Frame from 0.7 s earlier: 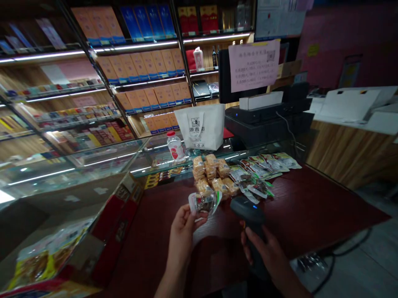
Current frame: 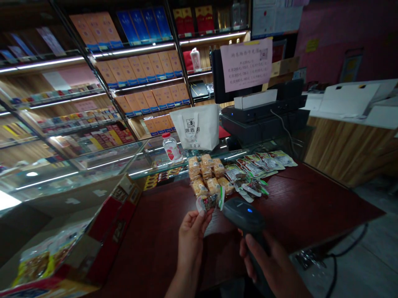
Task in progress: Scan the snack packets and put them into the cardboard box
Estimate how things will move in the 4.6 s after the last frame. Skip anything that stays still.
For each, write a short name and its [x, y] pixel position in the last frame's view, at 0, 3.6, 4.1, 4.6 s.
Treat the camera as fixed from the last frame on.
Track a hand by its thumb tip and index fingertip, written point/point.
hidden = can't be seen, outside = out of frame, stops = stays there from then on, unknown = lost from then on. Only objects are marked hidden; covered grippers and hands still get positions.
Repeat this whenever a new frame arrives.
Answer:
green-edged clear snack packet: [210, 201] [236, 202] stops
green-edged clear snack packet: hidden [84, 226] [131, 209] [172, 225]
left hand: [206, 211]/[201, 215] [89, 223]/[87, 226] [120, 201]/[129, 198] unknown

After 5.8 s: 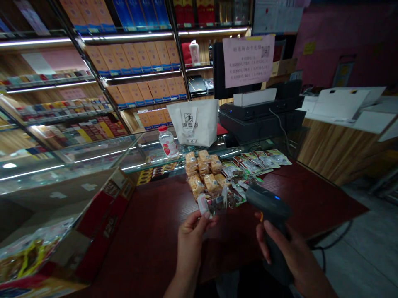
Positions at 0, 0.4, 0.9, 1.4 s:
black handheld barcode scanner: [270, 209] [258, 221] [260, 220] [270, 218]
green-edged clear snack packet: [213, 204] [215, 199] [218, 199] [220, 197]
left hand: [212, 212]/[210, 212] [212, 206]/[210, 204] [215, 206]/[213, 205] [218, 203]/[215, 203]
right hand: [262, 219]/[255, 220] [255, 231]/[252, 249] [258, 231]/[256, 250] [269, 228]/[260, 238]

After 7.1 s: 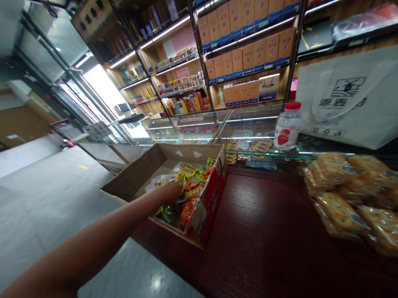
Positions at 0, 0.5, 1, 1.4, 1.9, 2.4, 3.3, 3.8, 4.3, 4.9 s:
green-edged clear snack packet: hidden [177, 183] [294, 238] [336, 268] [352, 287] outside outside outside outside outside
left hand: [178, 211]/[183, 195] [170, 183]/[169, 184] [280, 227]/[266, 227] outside [349, 285]/[332, 266] outside outside outside outside outside

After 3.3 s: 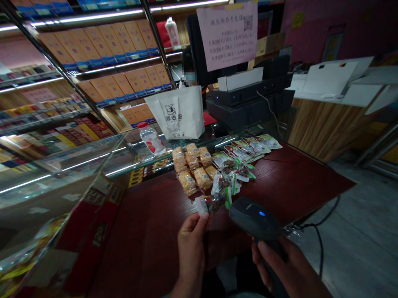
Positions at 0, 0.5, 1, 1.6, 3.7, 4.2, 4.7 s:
black handheld barcode scanner: [257, 225] [264, 222] [269, 217] [280, 210] hidden hidden [239, 211]
green-edged clear snack packet: [213, 204] [219, 202] [223, 196] [219, 173] hidden hidden [226, 172]
green-edged clear snack packet: hidden hidden hidden hidden [36, 285] outside [175, 222]
left hand: [208, 213]/[206, 214] [214, 212]/[213, 212] [219, 204]/[217, 205] [215, 177]/[211, 179] outside/[24, 297] outside [168, 230]/[171, 226]
right hand: [258, 238]/[253, 259] [263, 234]/[260, 257] [271, 226]/[265, 248] [279, 217]/[272, 238] unknown

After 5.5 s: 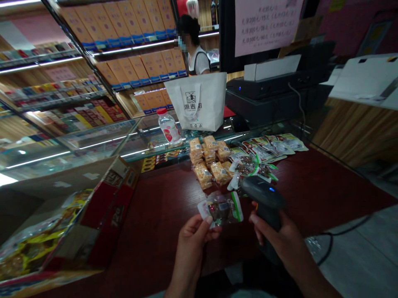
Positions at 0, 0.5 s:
black handheld barcode scanner: [264, 201] [248, 220]
green-edged clear snack packet: [221, 209] [210, 202]
left hand: [215, 218]/[213, 217] [206, 210]/[205, 209]
right hand: [251, 214]/[253, 211] [242, 233]/[244, 245]

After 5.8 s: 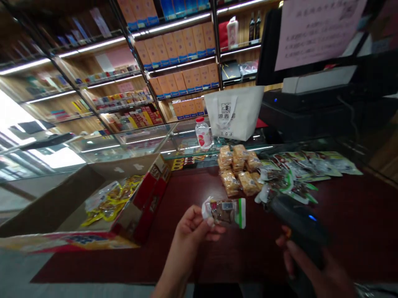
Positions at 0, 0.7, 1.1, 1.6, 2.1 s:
black handheld barcode scanner: [301, 228] [318, 225] [295, 235] [299, 234] [330, 232]
green-edged clear snack packet: [225, 213] [251, 211] [247, 205] [251, 204] [268, 179]
left hand: [217, 220]/[208, 221] [246, 223]/[240, 220] [245, 216]/[239, 213] [249, 215]/[242, 213] [259, 182]/[258, 180]
right hand: [283, 240]/[280, 235] [302, 234]/[294, 240] [297, 250]/[288, 266] [300, 247]/[292, 267] [330, 241]/[311, 243]

